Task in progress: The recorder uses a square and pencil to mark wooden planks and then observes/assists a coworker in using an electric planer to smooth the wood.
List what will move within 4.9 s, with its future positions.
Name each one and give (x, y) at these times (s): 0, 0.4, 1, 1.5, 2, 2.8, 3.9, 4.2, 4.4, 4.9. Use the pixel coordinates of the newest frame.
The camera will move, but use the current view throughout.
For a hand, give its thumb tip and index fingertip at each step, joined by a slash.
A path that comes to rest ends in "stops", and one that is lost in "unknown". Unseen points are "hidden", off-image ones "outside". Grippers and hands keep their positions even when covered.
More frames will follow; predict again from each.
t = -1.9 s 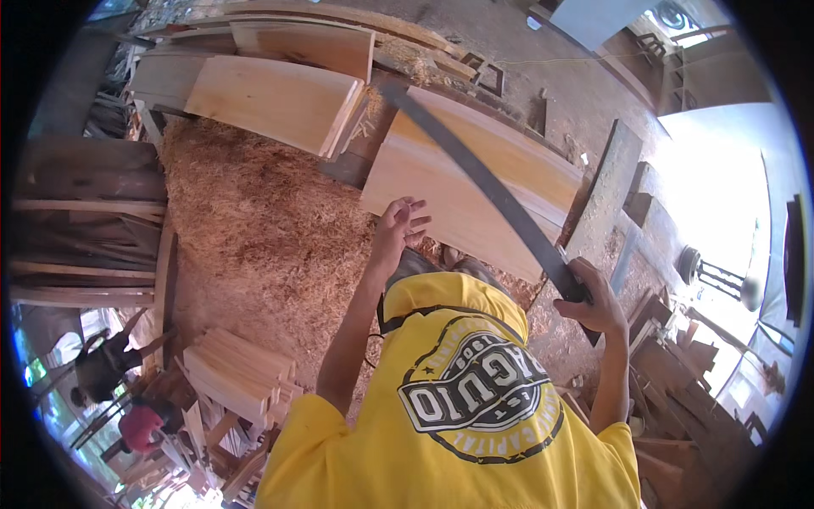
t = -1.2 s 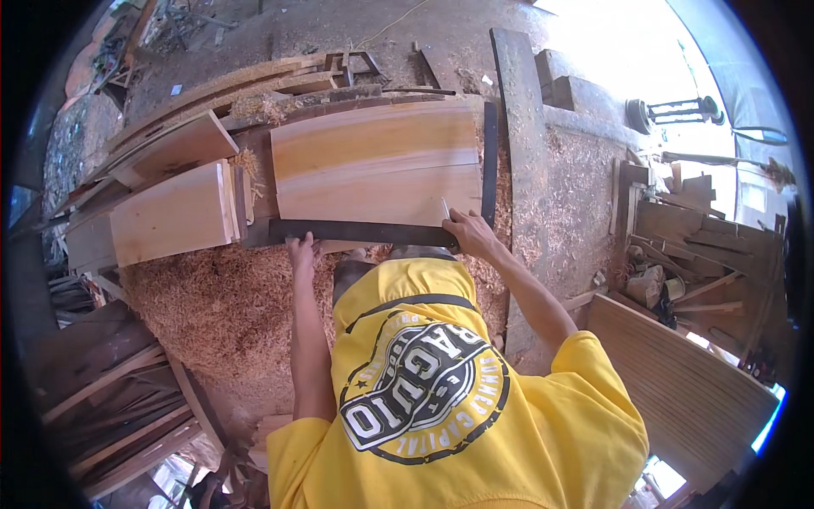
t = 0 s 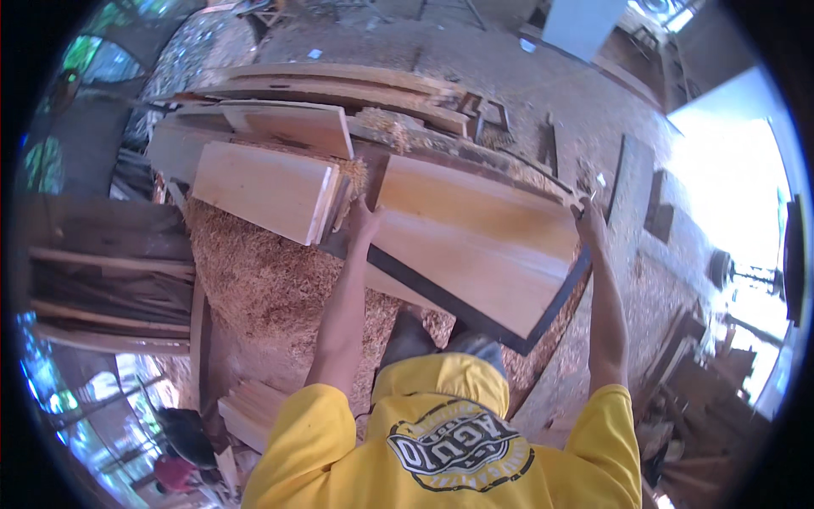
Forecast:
wooden plank with yellow stripe: (481, 216) (475, 203) (470, 175) (315, 124) (259, 116) (285, 108) stops
wooden plank with dark knot: (261, 188) (261, 188) (261, 188) (261, 188) (256, 181) (262, 183) (335, 320) (343, 341) (365, 341) (459, 305)
pencil: (594, 192) hidden hidden hidden hidden hidden (403, 349) (439, 359) (476, 361) (592, 366)
left hand: (380, 207)/(363, 195) (391, 192)/(373, 186) (390, 145)/(368, 133) (281, 161)/(254, 159) (299, 164)/(271, 155) (273, 211)/(277, 210) (307, 296)/(333, 282) (317, 314)/(339, 294) (310, 319)/(328, 294) (351, 260)/(368, 237)
right hand: (573, 204)/(582, 197) (554, 195)/(565, 194) (583, 229)/(598, 223) (379, 125)/(401, 122) (289, 115)/(302, 109) (327, 181)/(338, 160) (412, 383)/(392, 373) (431, 388)/(415, 375) (459, 398)/(447, 386) (553, 394)/(554, 378)

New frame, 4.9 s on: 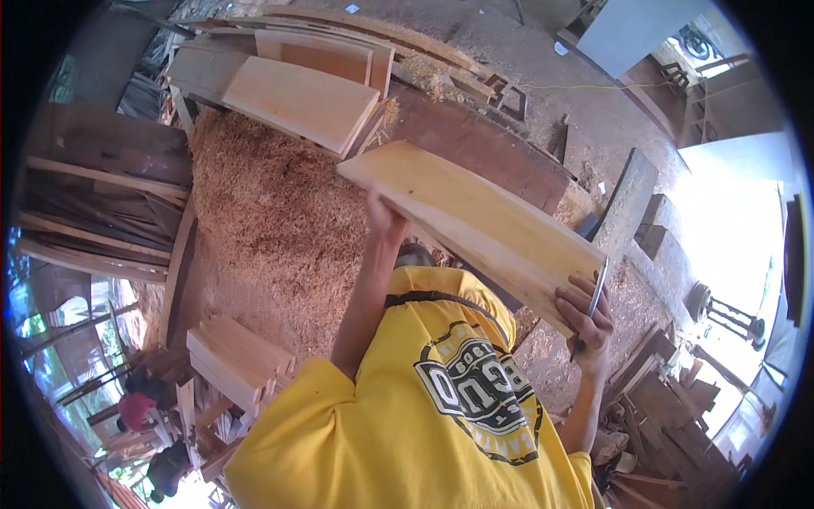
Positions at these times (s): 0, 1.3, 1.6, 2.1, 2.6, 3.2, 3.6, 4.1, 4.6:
wooden plank with dark knot: (477, 229) (479, 156) (484, 152) (489, 158) (492, 171) stops
pencil: (595, 295) (567, 200) (579, 201) (591, 180) (594, 194) (591, 198) (588, 204) (573, 187) (576, 195)
left hand: (379, 176)/(398, 161) (421, 152)/(423, 161) (409, 144)/(405, 150) (401, 131)/(396, 118) (405, 134)/(404, 126) (395, 148)/(400, 130) (389, 153)/(396, 133) (391, 159)/(385, 142) (396, 159)/(386, 143)
right hand: (558, 320)/(561, 302) (557, 225)/(554, 209) (569, 218)/(569, 206) (576, 182)/(585, 168) (573, 196)/(583, 180) (581, 200)/(582, 187) (577, 206)/(581, 193) (555, 193)/(566, 184) (563, 198)/(575, 187)

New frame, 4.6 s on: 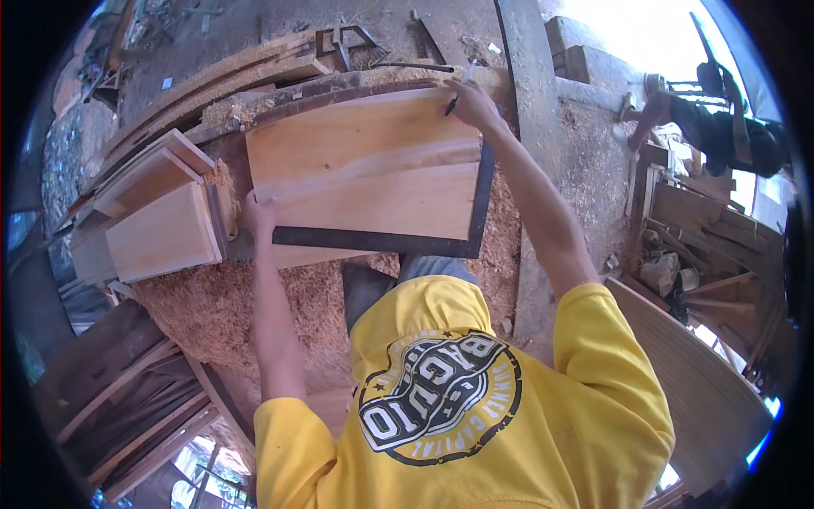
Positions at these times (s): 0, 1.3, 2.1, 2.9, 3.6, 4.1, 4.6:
black metal carpenter's square: (382, 242) (414, 251) (401, 252) (363, 264) (415, 236) (437, 183) (438, 185)
pencil: (459, 92) hidden hidden hidden (465, 301) (474, 269) (478, 268)
left hand: (273, 197)/(255, 191) (307, 189)/(290, 180) (322, 196)/(292, 176) (341, 233)/(334, 226) (415, 207)/(400, 207) (380, 293)/(368, 289) (357, 278)/(364, 279)
right hand: (447, 105)/(452, 84) (583, 197)/(567, 207) (589, 236)/(570, 241) (495, 283)/(487, 291) (450, 314)/(453, 294) (458, 268)/(452, 270) (462, 261)/(458, 261)

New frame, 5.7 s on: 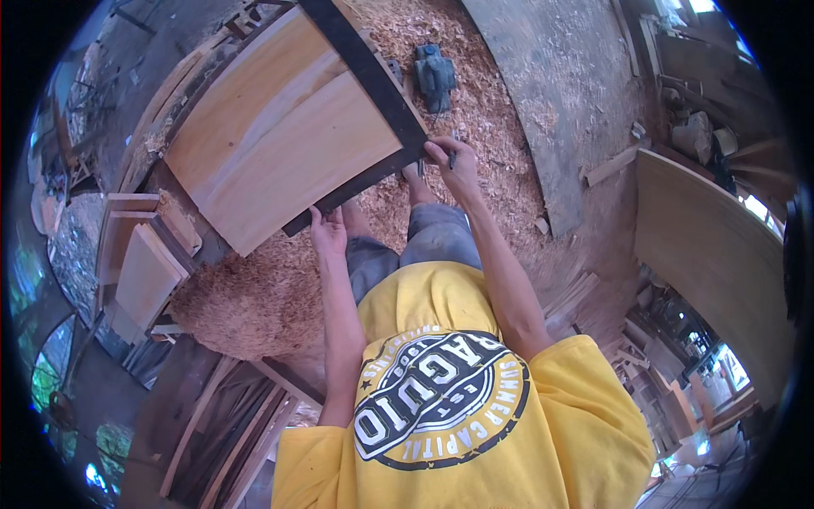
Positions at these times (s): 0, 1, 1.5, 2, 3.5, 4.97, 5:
black metal carpenter's square: (375, 83) (370, 85) (370, 81) (368, 79) (363, 72) stops
pencil: (452, 157) (444, 156) (443, 156) (441, 153) outside (389, 12) (388, 8)
right hand: (428, 147)/(427, 145) (422, 147)/(423, 146) (422, 147)/(421, 146) (422, 147)/(424, 146) outside (374, 10)/(375, 6) (368, 6)/(369, 2)

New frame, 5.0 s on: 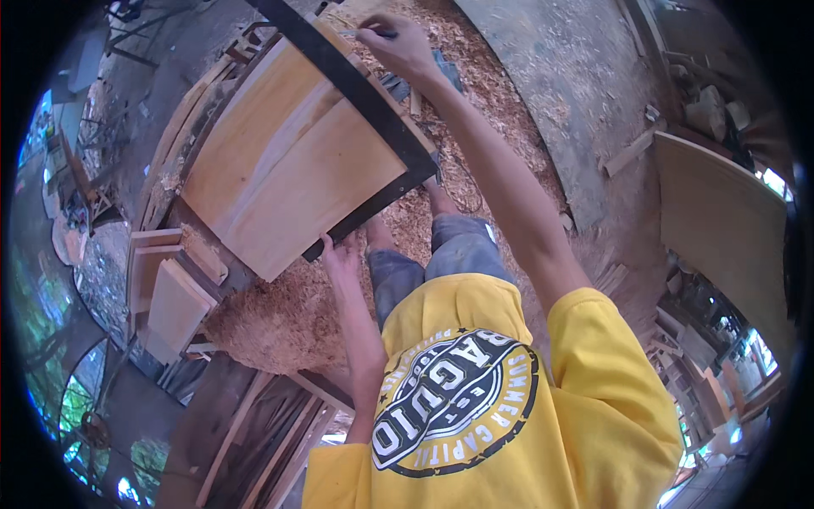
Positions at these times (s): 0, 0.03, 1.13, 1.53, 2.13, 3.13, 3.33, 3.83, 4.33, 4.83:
pencil: (375, 32) (373, 27) (377, 54) (380, 60) (391, 73) (401, 74) (374, 34) (334, 33) (445, 147) (447, 174)
right hand: (359, 33)/(360, 27) (352, 29)/(353, 24) (365, 59)/(366, 50) (370, 65)/(372, 55) (381, 76)/(381, 67) (389, 72)/(389, 62) (359, 37)/(361, 29) (326, 35)/(327, 26) (440, 149)/(435, 133) (440, 179)/(440, 172)

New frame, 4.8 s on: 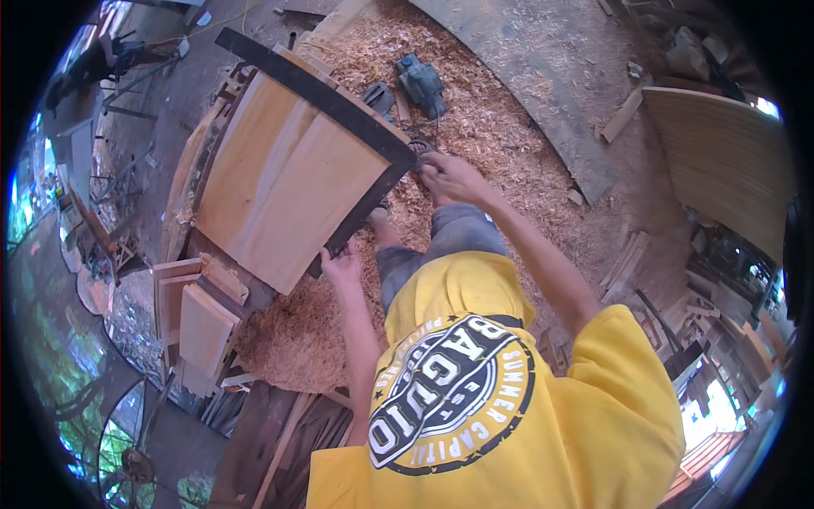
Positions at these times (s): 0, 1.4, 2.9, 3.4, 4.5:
black metal carpenter's square: (341, 111) (207, 220) (264, 255) (260, 252) (256, 243)
left hand: (315, 250)/(325, 238) (258, 231)/(241, 221) (313, 273)/(314, 268) (309, 273)/(309, 271) (309, 263)/(308, 264)
right hand: (420, 169)/(421, 163) (219, 243)/(236, 230) (359, 240)/(340, 231) (354, 237)/(342, 230) (356, 231)/(342, 223)

